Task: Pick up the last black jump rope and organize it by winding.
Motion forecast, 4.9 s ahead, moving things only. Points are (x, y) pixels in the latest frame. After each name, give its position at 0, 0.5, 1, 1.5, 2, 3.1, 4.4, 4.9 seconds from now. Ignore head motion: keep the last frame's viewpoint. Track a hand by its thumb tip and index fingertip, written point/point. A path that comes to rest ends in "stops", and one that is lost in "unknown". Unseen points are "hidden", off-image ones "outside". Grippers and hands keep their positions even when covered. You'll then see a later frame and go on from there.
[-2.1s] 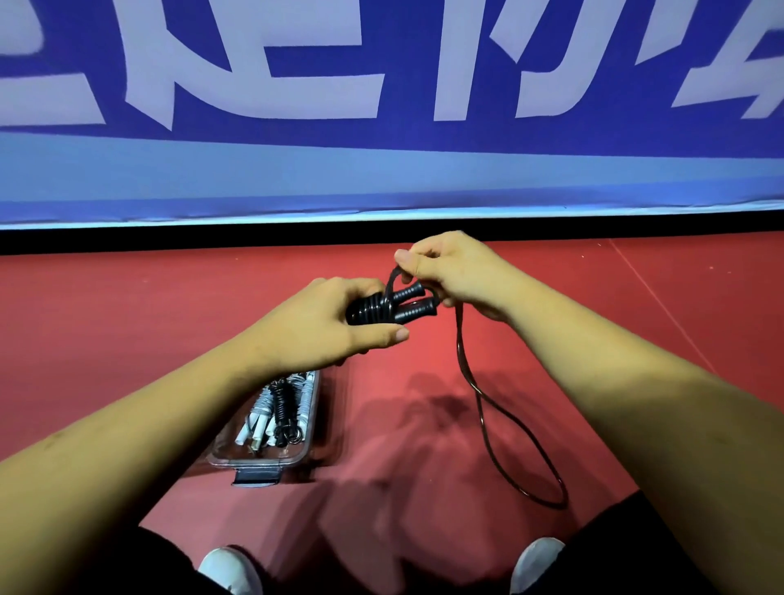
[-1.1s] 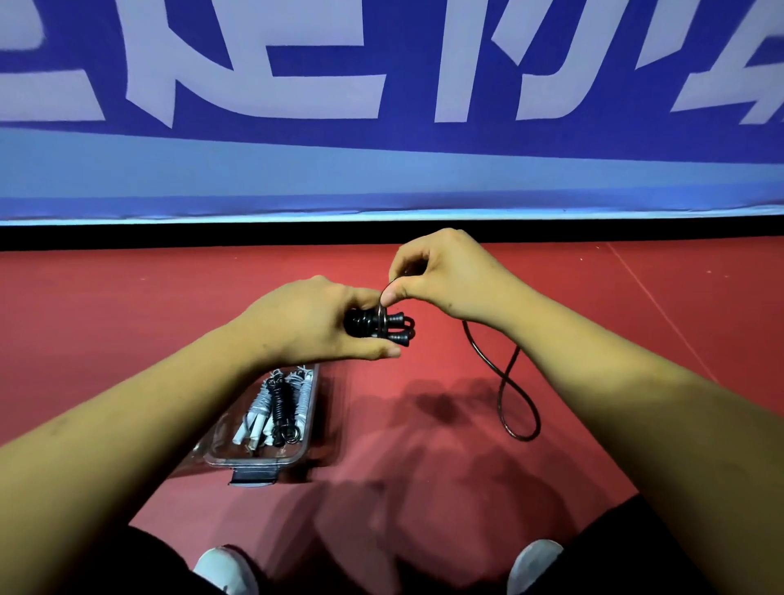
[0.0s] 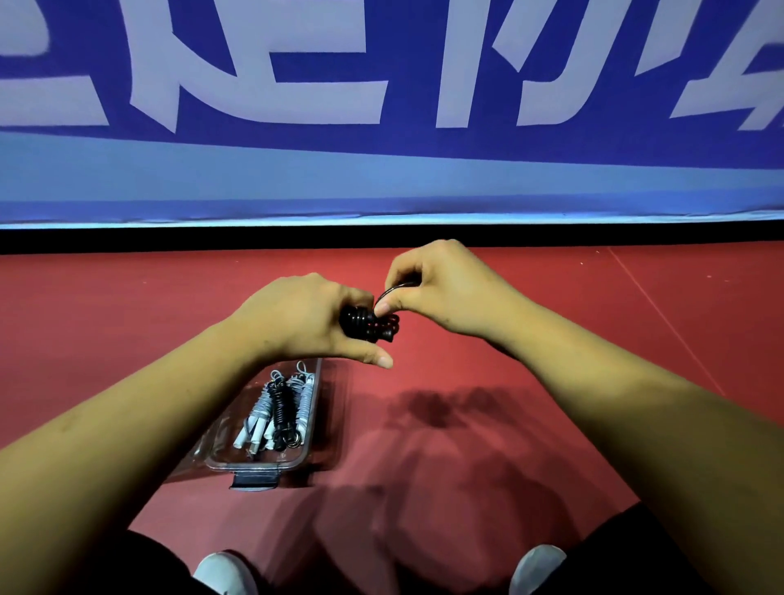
black jump rope: (360, 323) (354, 292) (333, 294) (368, 315) (339, 293) (346, 307) (353, 312) (353, 313)
left hand: (391, 361)/(368, 328) (389, 308)/(395, 264) (346, 309)/(339, 281) (411, 339)/(385, 332) (383, 283)/(376, 258) (379, 334)/(368, 293) (383, 264)/(390, 262) (394, 268)/(402, 278)
right hand: (373, 307)/(390, 303) (388, 299)/(383, 309) (371, 332)/(387, 340) (379, 289)/(390, 295) (383, 263)/(392, 291) (375, 267)/(393, 297) (394, 260)/(392, 273) (407, 257)/(420, 255)

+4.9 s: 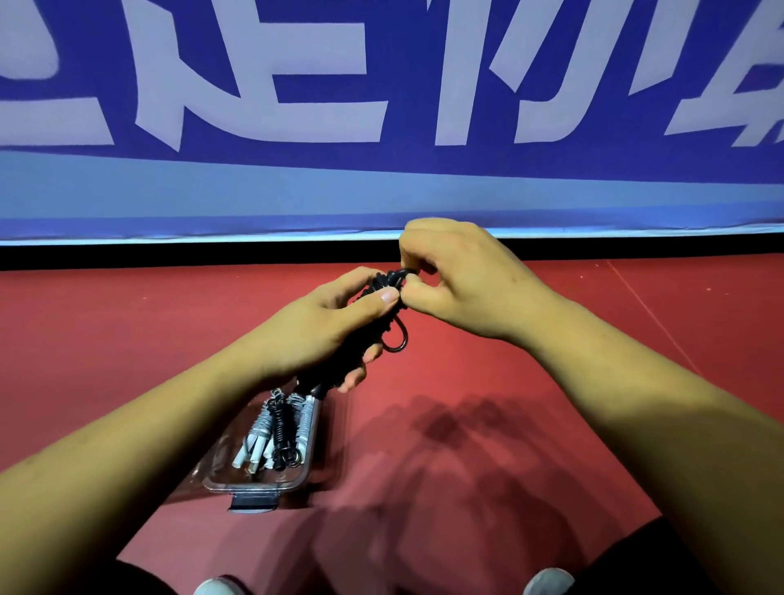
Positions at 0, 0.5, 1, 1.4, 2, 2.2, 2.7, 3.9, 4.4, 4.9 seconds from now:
black jump rope: (355, 334) (347, 348) (370, 323) (356, 352) (354, 322) (332, 310) (353, 322) (363, 339) (369, 332) (360, 328)
left hand: (396, 289)/(404, 298) (386, 307)/(394, 310) (384, 268)/(392, 266) (392, 309)/(399, 306) (366, 261)/(380, 277) (328, 242)/(348, 266) (348, 254)/(394, 266) (385, 292)/(388, 257) (391, 308)/(402, 268) (386, 297)/(394, 273)
right hand: (409, 278)/(422, 276) (382, 298)/(408, 308) (403, 227)/(409, 257) (383, 289)/(417, 301) (404, 240)/(397, 271) (378, 307)/(379, 277) (390, 262)/(382, 243) (397, 271)/(395, 275) (411, 293)/(414, 290) (393, 272)/(380, 270)

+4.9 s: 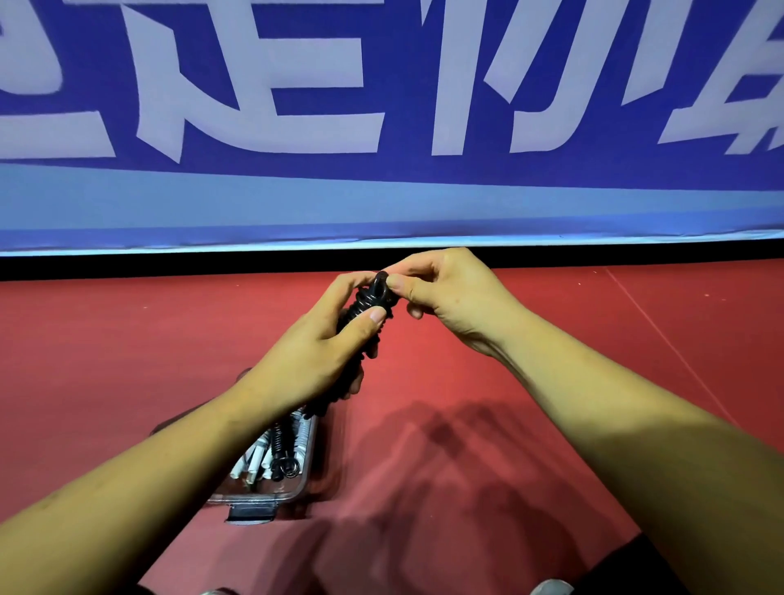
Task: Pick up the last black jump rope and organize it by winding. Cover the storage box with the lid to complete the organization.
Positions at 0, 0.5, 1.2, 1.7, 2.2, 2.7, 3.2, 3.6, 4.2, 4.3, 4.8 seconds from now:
black jump rope: (354, 339) (328, 333) (292, 336) (282, 406) (272, 440) (252, 453) hidden hidden hidden hidden hidden
clear plastic box lid with black handle: (181, 427) (181, 427) (181, 427) (181, 427) (145, 435) (134, 436) (146, 400) (227, 426) (244, 420) (243, 420) (249, 424)
left hand: (379, 307)/(387, 284) (361, 324)/(341, 324) (306, 316)/(297, 314) (206, 382)/(213, 388) (161, 467)/(144, 492) (147, 482)/(150, 474) (174, 412)/(170, 389) (217, 435)/(222, 424) (229, 429)/(227, 417) (230, 430)/(227, 422) (229, 429)/(220, 443)
right hand: (386, 282)/(374, 280) (360, 291)/(372, 311) (354, 268)/(347, 285) (287, 346)/(284, 358) (254, 383)/(266, 394) (227, 391)/(245, 394) (249, 359)/(257, 370) (303, 401)/(316, 407) (296, 389)/(319, 371) (279, 376)/(309, 351) (276, 379)/(287, 366)

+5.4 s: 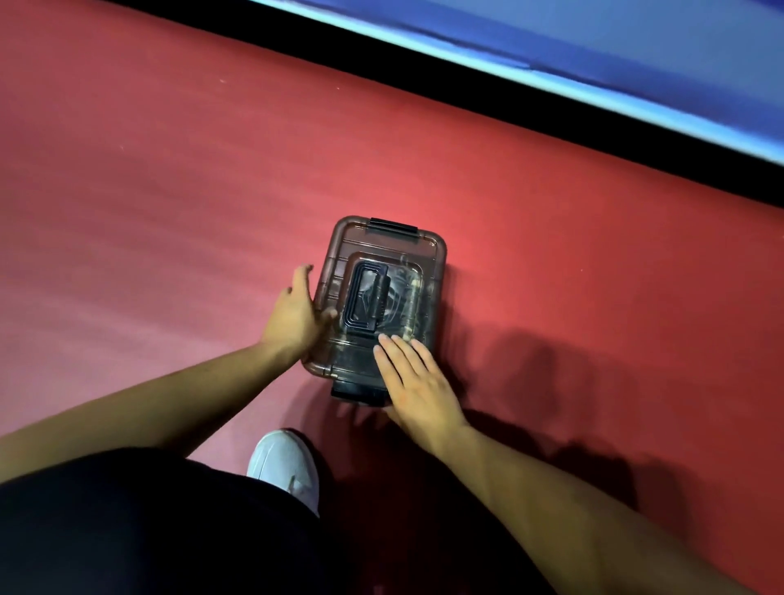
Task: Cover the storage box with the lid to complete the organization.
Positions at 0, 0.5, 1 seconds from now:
left hand: (336, 311)/(312, 272) (332, 328)/(326, 292) (346, 268)/(329, 264)
right hand: (390, 406)/(383, 348) (372, 396)/(380, 354) (407, 301)/(412, 293)

